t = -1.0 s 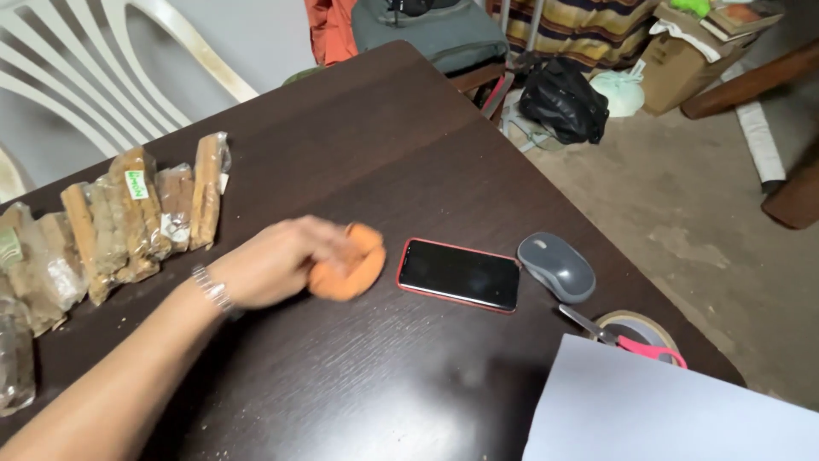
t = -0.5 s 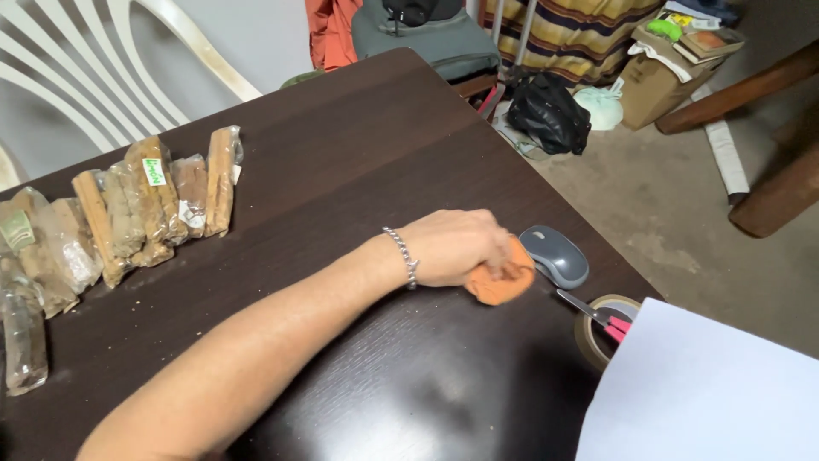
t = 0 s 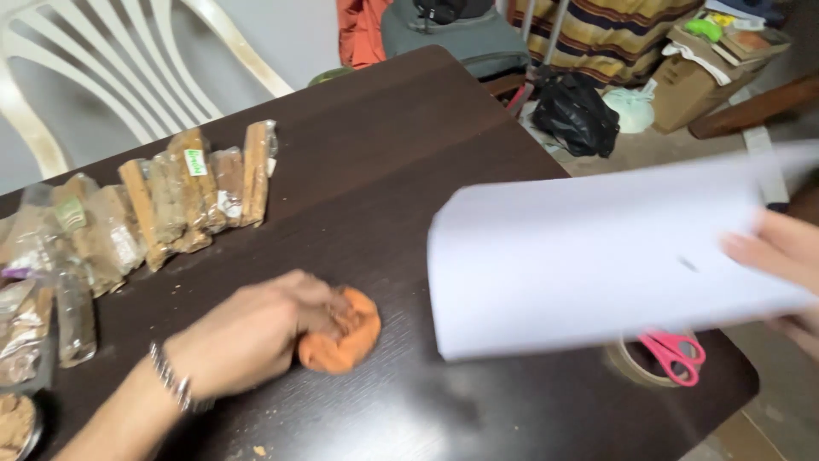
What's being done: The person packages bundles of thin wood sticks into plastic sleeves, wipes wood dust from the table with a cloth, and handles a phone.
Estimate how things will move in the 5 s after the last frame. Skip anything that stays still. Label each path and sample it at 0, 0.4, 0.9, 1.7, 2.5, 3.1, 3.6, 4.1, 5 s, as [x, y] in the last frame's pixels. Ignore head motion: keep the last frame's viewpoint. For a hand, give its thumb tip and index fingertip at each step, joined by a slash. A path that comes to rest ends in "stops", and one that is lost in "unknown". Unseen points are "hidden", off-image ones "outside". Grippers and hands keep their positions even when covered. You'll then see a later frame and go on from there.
orange cloth: [342, 332] [308, 423] [350, 307] [483, 286] [527, 364] [595, 444] [335, 421] [190, 245] [339, 202]
smartphone in red case: [490, 261] [490, 261] [483, 259] [686, 233] outside [784, 401] [633, 383] [505, 345] [514, 352]
white sheet of paper: [608, 262] [387, 147] [380, 169] [380, 169] [380, 169] [380, 169] [380, 169] [380, 169] [412, 132]
left hand: [315, 340]/[340, 343] outside/[312, 440] [311, 309]/[361, 304] [454, 287]/[481, 295] [493, 362]/[514, 367] [568, 434]/[587, 432] [307, 431]/[330, 418] [166, 250]/[199, 217] [314, 217]/[336, 215]
right hand: [690, 221]/[673, 212] [483, 153]/[476, 148] [491, 293]/[478, 232] [698, 266]/[702, 174] outside outside/[799, 314] [659, 426]/[643, 319] [488, 378]/[489, 301] [401, 202]/[406, 169]

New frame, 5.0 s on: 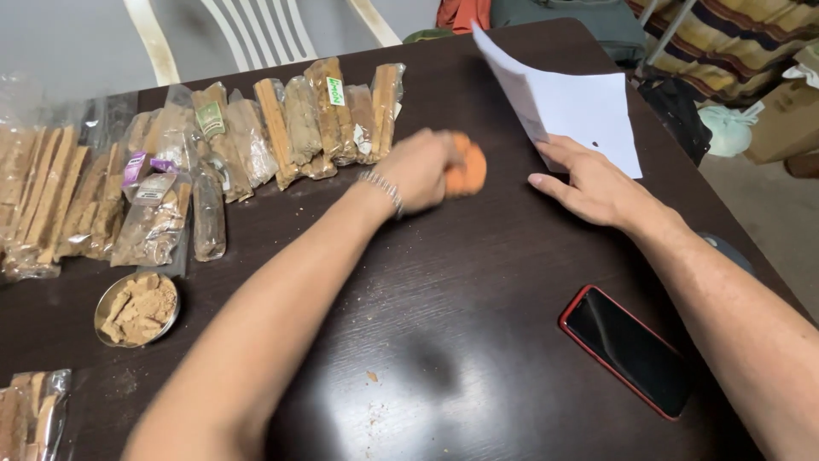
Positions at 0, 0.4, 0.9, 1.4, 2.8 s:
orange cloth: [466, 166] [400, 364] [513, 343] [308, 204] outside
white sheet of paper: [563, 109] [555, 121] [552, 122] [539, 136] [526, 178]
left hand: [439, 177]/[458, 179] [367, 350]/[399, 372] [492, 341]/[519, 332] [295, 215]/[317, 201] outside
right hand: [531, 178]/[535, 146] [544, 187]/[541, 156] [546, 189]/[544, 163] [536, 207]/[532, 172] [356, 291]/[331, 213]

